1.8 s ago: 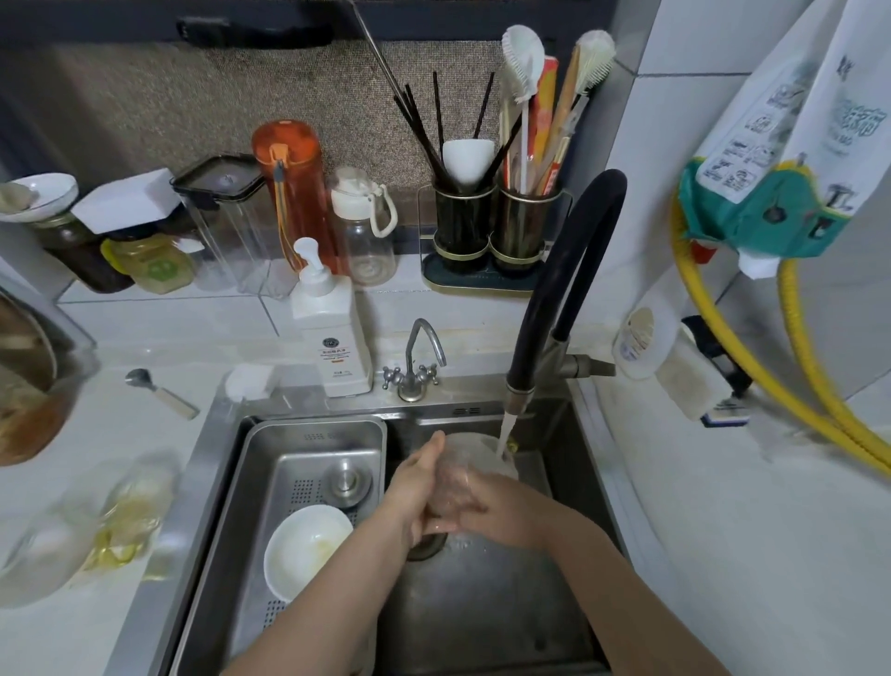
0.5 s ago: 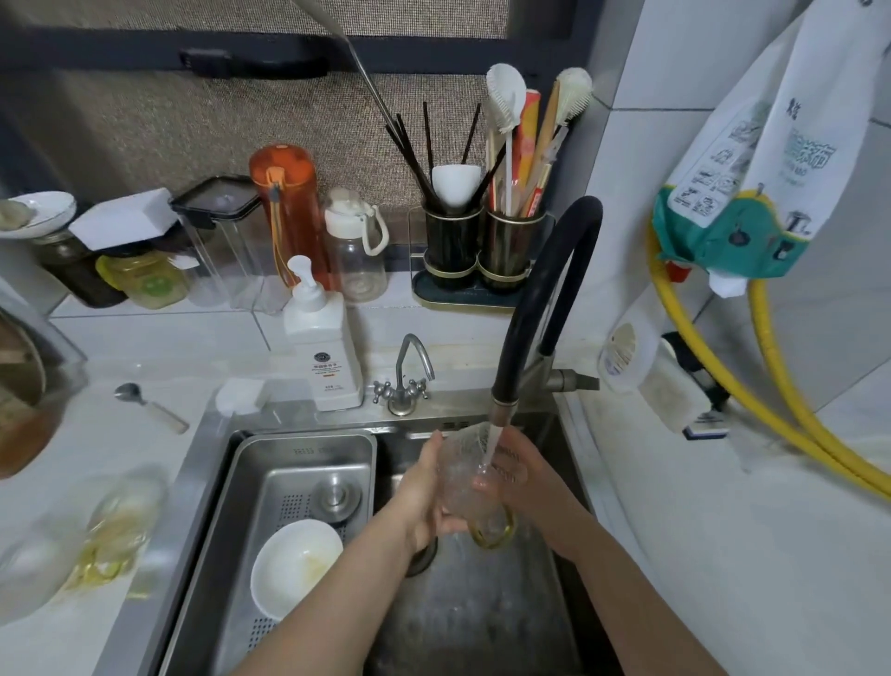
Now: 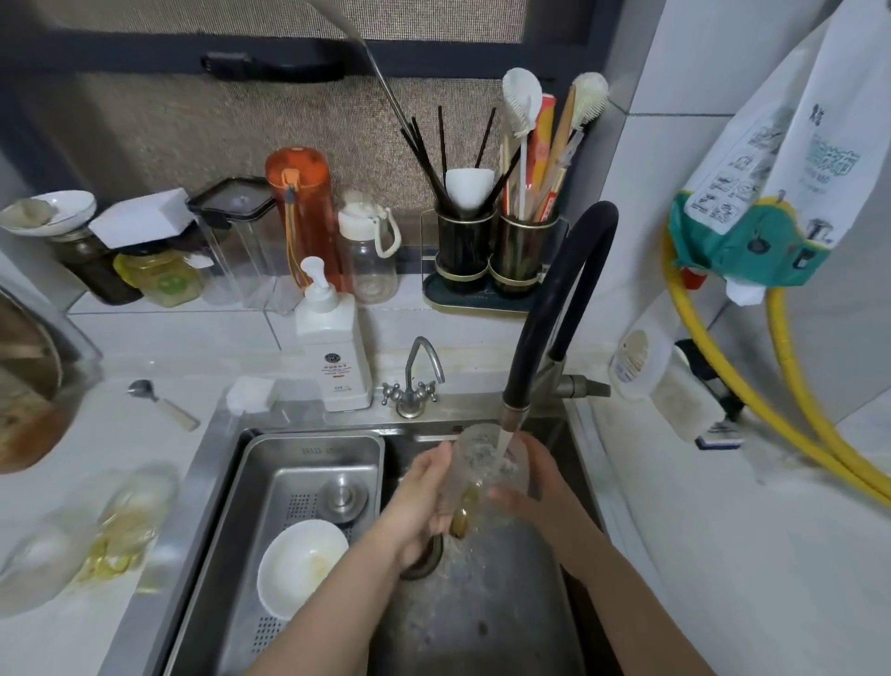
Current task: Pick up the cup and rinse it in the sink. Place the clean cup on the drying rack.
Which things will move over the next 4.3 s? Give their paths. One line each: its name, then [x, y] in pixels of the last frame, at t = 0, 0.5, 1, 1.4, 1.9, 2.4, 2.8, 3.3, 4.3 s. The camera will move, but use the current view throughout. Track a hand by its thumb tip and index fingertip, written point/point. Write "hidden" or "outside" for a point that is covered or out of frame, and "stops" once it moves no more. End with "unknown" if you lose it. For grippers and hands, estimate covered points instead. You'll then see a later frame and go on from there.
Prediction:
textured glass cup with gold handle: [486, 474] [509, 455] [513, 443] [514, 444] [504, 472] [470, 544] [466, 570] [473, 569] [195, 675]
left hand: [452, 442]/[463, 450] [492, 464]/[476, 468] [481, 451]/[470, 461] [482, 450]/[470, 460] [461, 469]/[447, 482] [441, 526]/[440, 491] [450, 560]/[445, 522] [427, 537]/[460, 545] outside/[145, 636]
right hand: [482, 492]/[492, 440] [489, 470]/[521, 423] [549, 422]/[561, 394] [550, 409]/[572, 384] [501, 513]/[510, 440] [453, 585]/[491, 503] [455, 580]/[487, 550] [458, 575]/[508, 514] outside/[224, 619]

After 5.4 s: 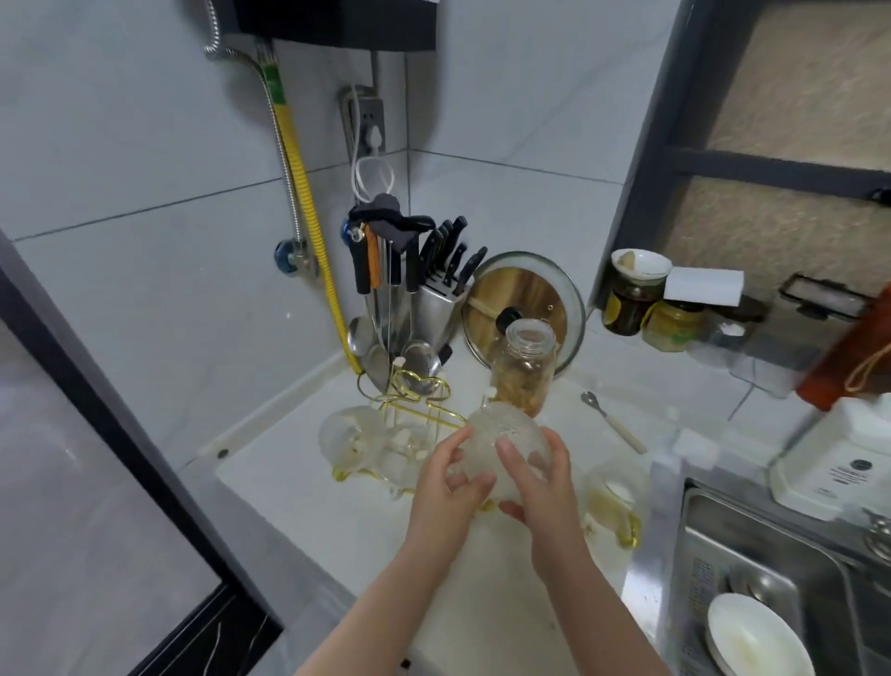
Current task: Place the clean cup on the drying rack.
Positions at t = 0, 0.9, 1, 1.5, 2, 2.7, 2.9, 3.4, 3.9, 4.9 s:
textured glass cup with gold handle: [501, 449] [518, 427] [515, 428] [508, 436] [495, 453] [488, 485] [471, 495] [449, 514] [457, 493] [461, 483]
gold wire cup drying rack: [411, 432] [431, 443] [433, 446] [416, 478] [407, 471] [415, 464] [415, 459] [410, 447] stops
left hand: [492, 473]/[474, 425] [442, 373]/[389, 380] [441, 381]/[388, 381] [413, 405]/[420, 401] [413, 392]/[428, 392] [416, 389]/[438, 387] [415, 388]/[439, 386] [408, 392]/[421, 374] [438, 473]/[440, 451] [435, 466]/[447, 444]
right hand: [501, 440]/[538, 421] [499, 412]/[545, 397] [495, 413]/[544, 396] [479, 428]/[536, 405] [466, 443]/[526, 417] [451, 477]/[518, 449] [434, 485]/[503, 462] [409, 496]/[486, 488] [444, 474]/[484, 472] [470, 485]/[476, 466]

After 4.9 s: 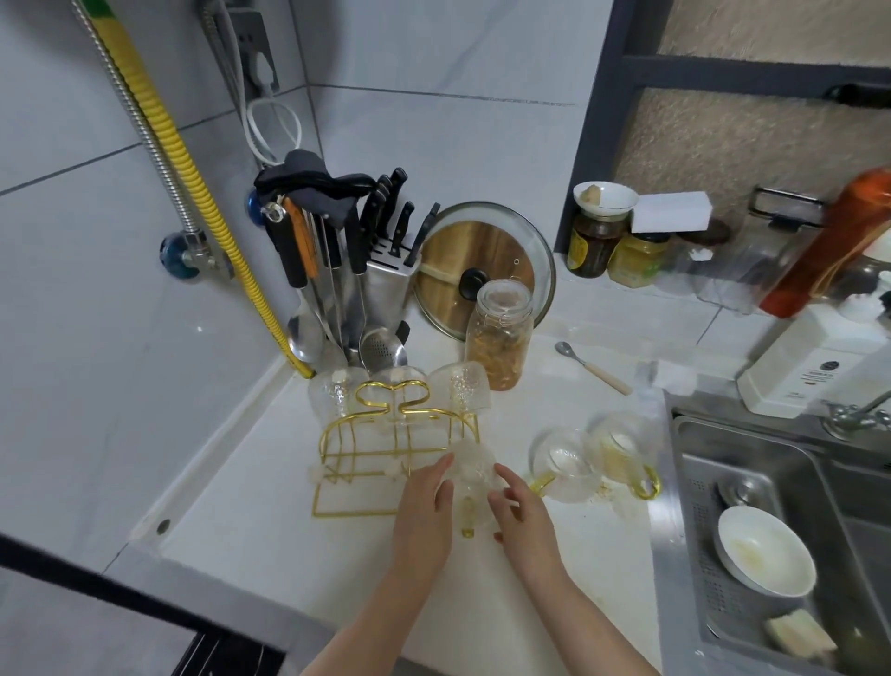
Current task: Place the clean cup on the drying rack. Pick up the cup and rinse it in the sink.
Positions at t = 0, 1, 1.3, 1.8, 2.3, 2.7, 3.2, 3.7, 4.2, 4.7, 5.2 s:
textured glass cup with gold handle: [565, 464] [573, 457] [589, 456] [690, 494] outside outside outside outside outside outside outside
left hand: [446, 479]/[451, 448] [548, 479]/[533, 446] [558, 475]/[545, 438] [651, 509]/[644, 461] outside outside outside outside outside outside outside
right hand: [491, 490]/[490, 464] [577, 487]/[596, 446] [585, 485]/[606, 436] [683, 531]/[710, 480] outside outside outside outside outside outside outside

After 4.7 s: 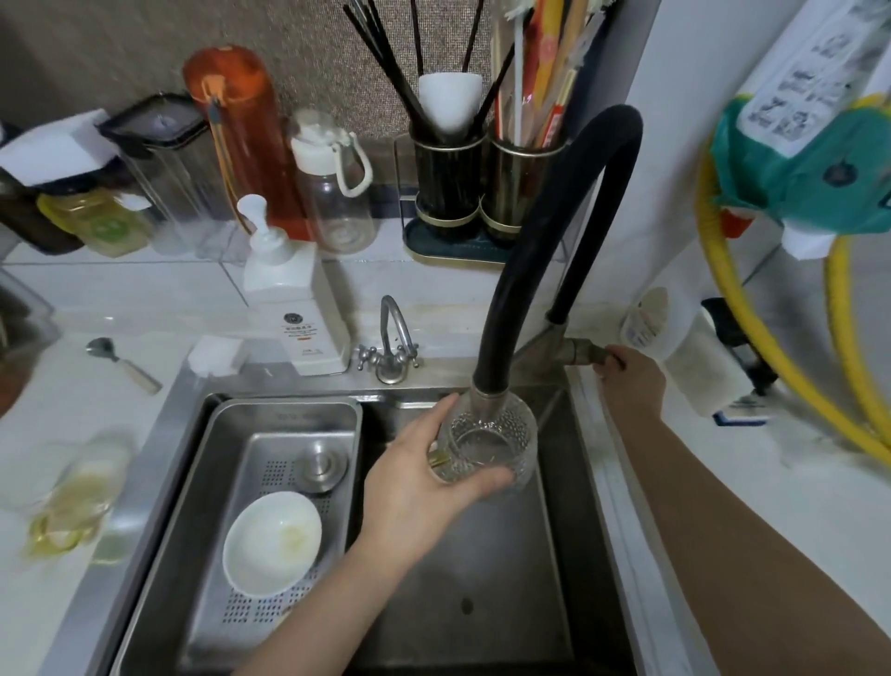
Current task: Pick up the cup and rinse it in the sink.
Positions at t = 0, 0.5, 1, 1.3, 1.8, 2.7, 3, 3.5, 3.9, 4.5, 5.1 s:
textured glass cup with gold handle: [489, 440] [485, 446] [482, 461] [470, 447] [481, 479] [446, 481] [464, 483] [448, 476] [454, 486] [449, 482] [458, 460]
left hand: [515, 476]/[465, 389] [510, 484]/[459, 398] [495, 503]/[473, 423] [474, 484]/[454, 394] [458, 510]/[456, 441] [433, 497]/[420, 443] [449, 499]/[435, 446] [426, 474]/[422, 437] [435, 465]/[424, 454] [446, 427]/[382, 395] [457, 415]/[447, 409]
right hand: [613, 361]/[601, 355] [589, 374]/[598, 364] [471, 509]/[492, 431] [455, 488]/[481, 422] [435, 535]/[487, 451] [442, 519]/[470, 456] [457, 507]/[484, 449] [449, 496]/[462, 446] [453, 476]/[464, 439] [483, 473]/[468, 474] [484, 437]/[467, 442]

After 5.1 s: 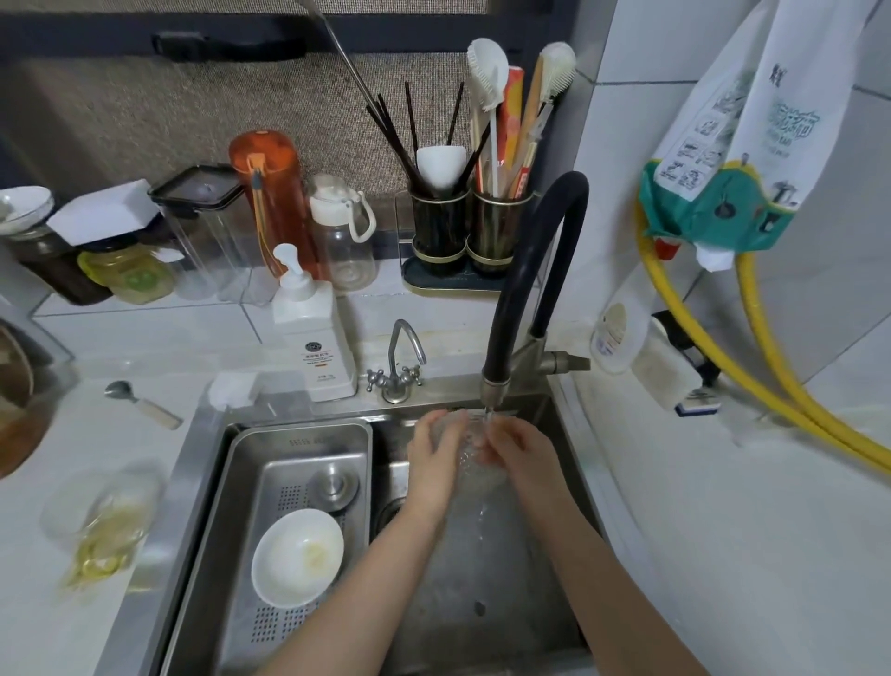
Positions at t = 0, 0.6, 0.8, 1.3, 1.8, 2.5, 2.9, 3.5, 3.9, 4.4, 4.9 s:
textured glass cup with gold handle: [471, 449] [491, 448] [484, 450] [464, 444] [456, 443] [450, 443] [459, 449] [458, 429] [461, 436] [459, 441] [470, 449]
left hand: [467, 411]/[456, 410] [490, 411]/[495, 433] [498, 428]/[468, 410] [467, 422]/[445, 396] [449, 402]/[458, 417] [453, 420]/[442, 413] [474, 457]/[456, 411] [451, 424]/[439, 402] [471, 461]/[449, 404] [480, 441]/[441, 395] [459, 425]/[450, 409]
right hand: [491, 427]/[477, 433] [505, 423]/[483, 426] [504, 423]/[483, 429] [473, 412]/[454, 419] [460, 428]/[444, 434] [452, 427]/[436, 434] [473, 418]/[448, 426] [459, 420]/[441, 415] [465, 419]/[455, 427] [468, 419]/[454, 424] [462, 428]/[455, 439]

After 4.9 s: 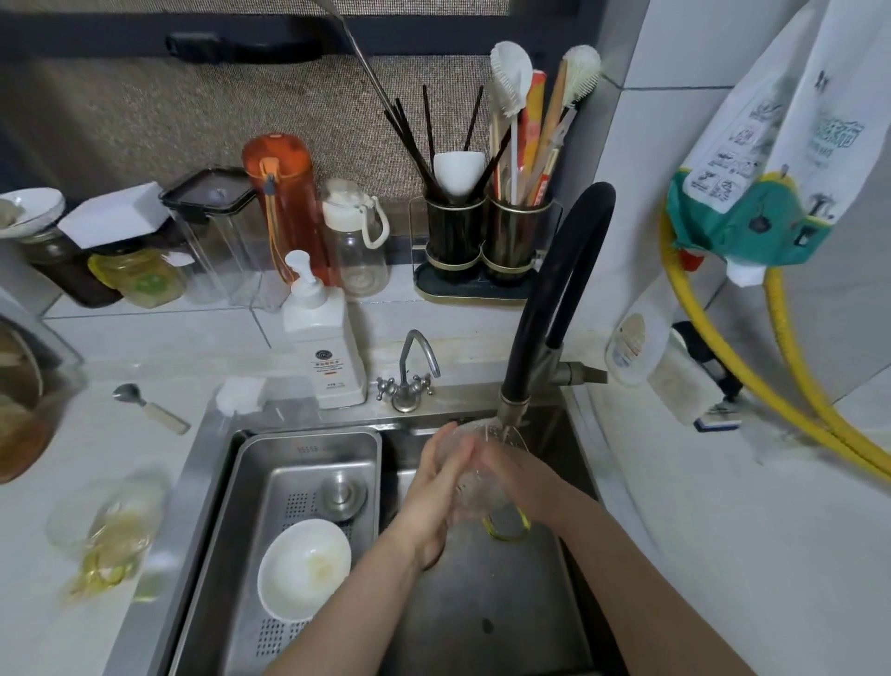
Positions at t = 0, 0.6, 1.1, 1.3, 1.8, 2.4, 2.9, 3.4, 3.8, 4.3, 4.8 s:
textured glass cup with gold handle: [484, 467] [482, 471] [480, 478] [472, 474] [477, 473] [486, 489] [495, 475] [504, 459] [526, 442] [518, 446] [502, 505]
left hand: [474, 442]/[463, 423] [468, 428]/[466, 431] [465, 428]/[477, 452] [445, 425]/[480, 445] [438, 434]/[466, 437] [461, 476]/[460, 462] [459, 477]/[465, 459] [462, 465]/[458, 481] [478, 451]/[478, 462] [470, 452]/[468, 464] [462, 499]/[462, 487]
right hand: [477, 445]/[468, 455] [452, 469]/[463, 478] [449, 510]/[435, 484] [460, 490]/[459, 474] [475, 490]/[478, 439] [480, 516]/[493, 459] [478, 504]/[494, 450] [543, 430]/[545, 405] [570, 404]/[580, 376] [559, 408]/[563, 387] [487, 522]/[514, 463]

